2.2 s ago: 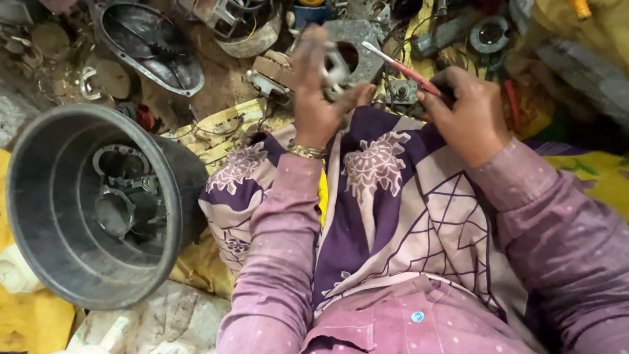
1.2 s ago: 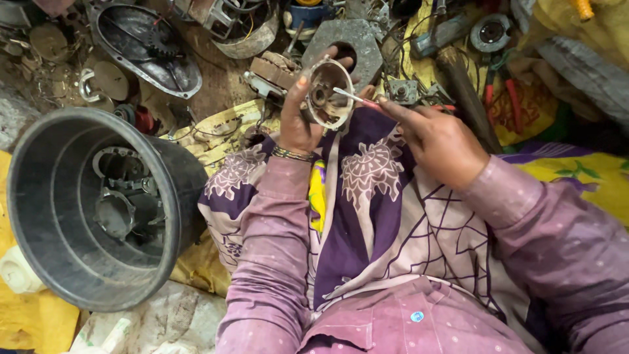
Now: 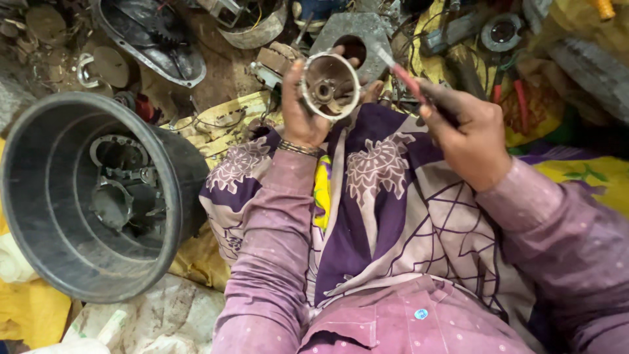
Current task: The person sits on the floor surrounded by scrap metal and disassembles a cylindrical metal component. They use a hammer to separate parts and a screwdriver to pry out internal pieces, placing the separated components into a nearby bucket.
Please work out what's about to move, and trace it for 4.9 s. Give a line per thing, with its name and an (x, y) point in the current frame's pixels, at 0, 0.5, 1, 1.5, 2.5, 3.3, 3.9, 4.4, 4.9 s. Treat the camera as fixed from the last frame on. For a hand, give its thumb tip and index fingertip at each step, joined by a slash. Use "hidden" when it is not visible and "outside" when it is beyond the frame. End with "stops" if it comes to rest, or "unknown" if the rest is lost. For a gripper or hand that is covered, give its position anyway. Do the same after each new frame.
round metal motor end cap: (329, 87) (346, 95) (340, 95) (332, 90) (314, 70) (318, 89) (324, 93) (331, 102) (325, 96)
red-handled screwdriver: (411, 85) (387, 128) (432, 61) (418, 115) (402, 106) (384, 124) (386, 121) (396, 122) (393, 113)
left hand: (295, 62)/(342, 46) (322, 77)/(356, 52) (313, 70)/(351, 55) (299, 70)/(344, 47) (280, 62)/(308, 47) (291, 66)/(323, 47) (303, 68)/(332, 52) (319, 71)/(344, 68) (305, 66)/(334, 55)
right hand: (425, 114)/(421, 89) (404, 146)/(393, 122) (440, 97)/(438, 65) (416, 129)/(406, 96) (432, 148)/(419, 109) (412, 154)/(408, 125) (413, 150)/(408, 122) (417, 141)/(419, 115) (428, 127)/(431, 115)

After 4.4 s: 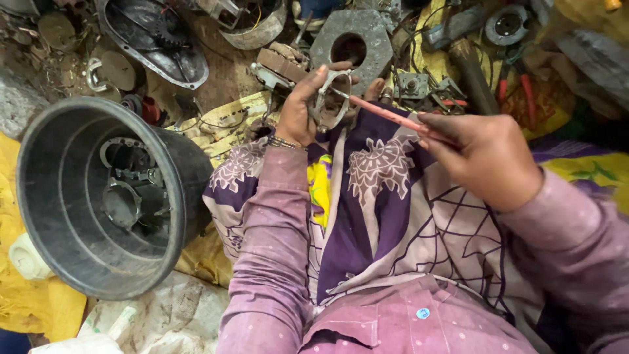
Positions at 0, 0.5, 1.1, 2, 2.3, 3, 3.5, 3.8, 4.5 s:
round metal motor end cap: (332, 98) (327, 92) (331, 88) (339, 92) (342, 92) (353, 94) (357, 97) (355, 97) (347, 76)
red-handled screwdriver: (398, 119) (395, 109) (406, 102) (405, 110) (408, 106) (406, 111) (413, 110) (410, 112) (420, 106)
left hand: (319, 67)/(346, 63) (305, 62)/(335, 50) (306, 62)/(337, 49) (330, 71)/(350, 58) (334, 72)/(352, 60) (354, 80)/(366, 68) (361, 85)/(371, 70) (367, 85)/(372, 66) (371, 80)/(356, 47)
right hand: (420, 138)/(422, 111) (432, 123)/(435, 110) (435, 116)/(447, 103) (419, 129)/(438, 118) (420, 123)/(439, 104) (416, 121)/(429, 110) (414, 119)/(436, 112) (409, 122)/(419, 109) (423, 108)/(437, 101)

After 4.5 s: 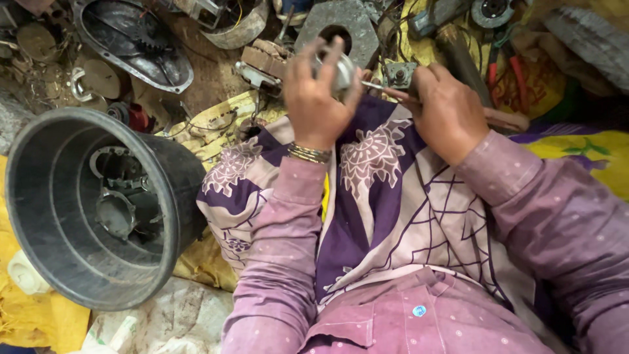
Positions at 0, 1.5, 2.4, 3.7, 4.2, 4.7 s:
round metal motor end cap: (334, 71) (120, 232) stops
red-handled screwdriver: (405, 96) (433, 73) (453, 34) outside (438, 19) (400, 96)
left hand: (354, 73)/(336, 41) (177, 134)/(142, 134) (329, 103)/(314, 97) (381, 184)/(382, 177) (380, 196)/(378, 179) (374, 178)/(368, 165)
right hand: (408, 98)/(421, 91) (414, 92)/(439, 81) (434, 55)/(447, 37) (460, 24)/(469, 23) (430, 57)/(425, 39) (406, 101)/(398, 88)

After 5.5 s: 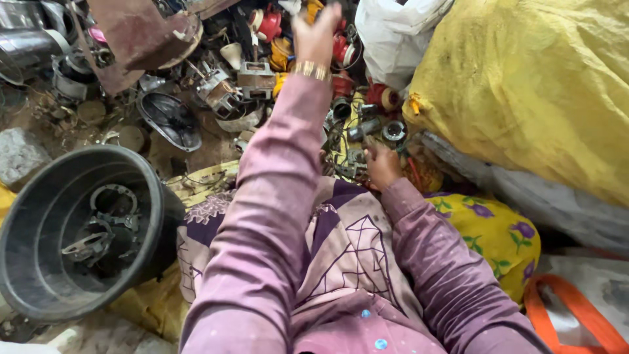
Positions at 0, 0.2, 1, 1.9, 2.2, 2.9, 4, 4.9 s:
red-handled screwdriver: (366, 143) (361, 148) (344, 170) (338, 164) (338, 163) (342, 167) (296, 158) (336, 145)
rusty electric motor with shaft: hidden hidden (253, 164) (249, 149) (250, 154) (246, 151) (251, 143) (272, 148)
left hand: (339, 19)/(315, 12) (271, 113)/(263, 109) (273, 185)/(232, 155) (265, 159)/(224, 137) (263, 160)/(230, 150) (264, 153)/(224, 139) (272, 152)/(225, 130) (293, 161)/(249, 135)
right hand: (363, 151)/(365, 147) (374, 141)/(374, 140) (343, 179)/(342, 178) (334, 175)/(337, 169) (336, 178)/(337, 171) (340, 181)/(343, 176) (309, 195)/(308, 167) (338, 169)/(342, 149)

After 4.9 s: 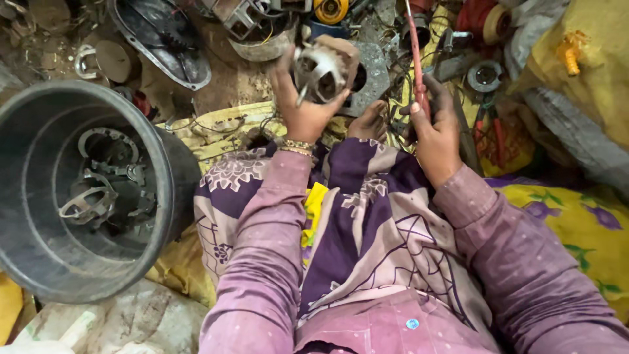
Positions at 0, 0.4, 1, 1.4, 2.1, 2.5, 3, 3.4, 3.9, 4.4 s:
red-handled screwdriver: (418, 69) (410, 73) (457, 54) (434, 61) (419, 78) (416, 84) (416, 83) (416, 87) (407, 71) (403, 60)
rusty electric motor with shaft: (324, 69) (327, 65) (335, 65) (318, 59) (303, 53) (302, 51) (302, 51) (303, 55) (355, 72) (408, 93)
left hand: (348, 88)/(288, 42) (343, 94)/(297, 39) (353, 86)/(314, 44) (346, 73)/(275, 38) (309, 72)/(272, 52) (315, 95)/(258, 38) (287, 76)/(281, 15) (313, 78)/(281, 33) (354, 94)/(332, 56) (398, 126)/(387, 72)
right hand: (414, 106)/(425, 76) (410, 109)/(420, 81) (453, 85)/(462, 62) (436, 93)/(443, 65) (426, 107)/(435, 82) (424, 109)/(431, 85) (422, 107)/(430, 83) (422, 109)/(430, 84) (416, 102)/(414, 79) (412, 113)/(417, 72)

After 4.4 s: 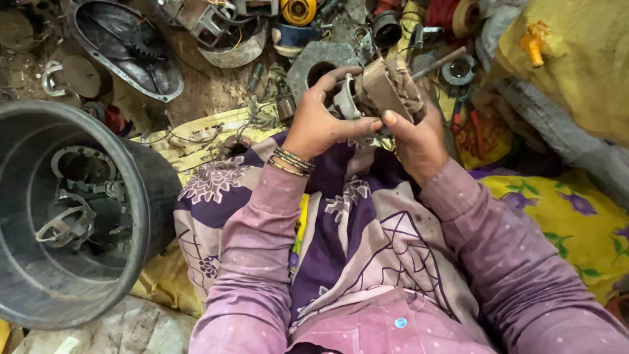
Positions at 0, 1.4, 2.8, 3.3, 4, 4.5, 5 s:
rusty electric motor with shaft: (381, 93) (398, 115) (434, 86) (420, 93) (407, 71) (397, 75) (363, 94)
left hand: (374, 128)/(359, 74) (348, 123)/(378, 100) (422, 156)/(372, 86) (361, 90)/(393, 104) (334, 86)/(327, 55) (376, 158)/(342, 51) (383, 132)/(341, 45)
right hand: (387, 114)/(389, 72) (397, 147)/(419, 84) (456, 88)/(433, 60) (447, 97)/(420, 69) (386, 99)/(439, 45) (437, 69)/(381, 68) (403, 83)/(353, 82)

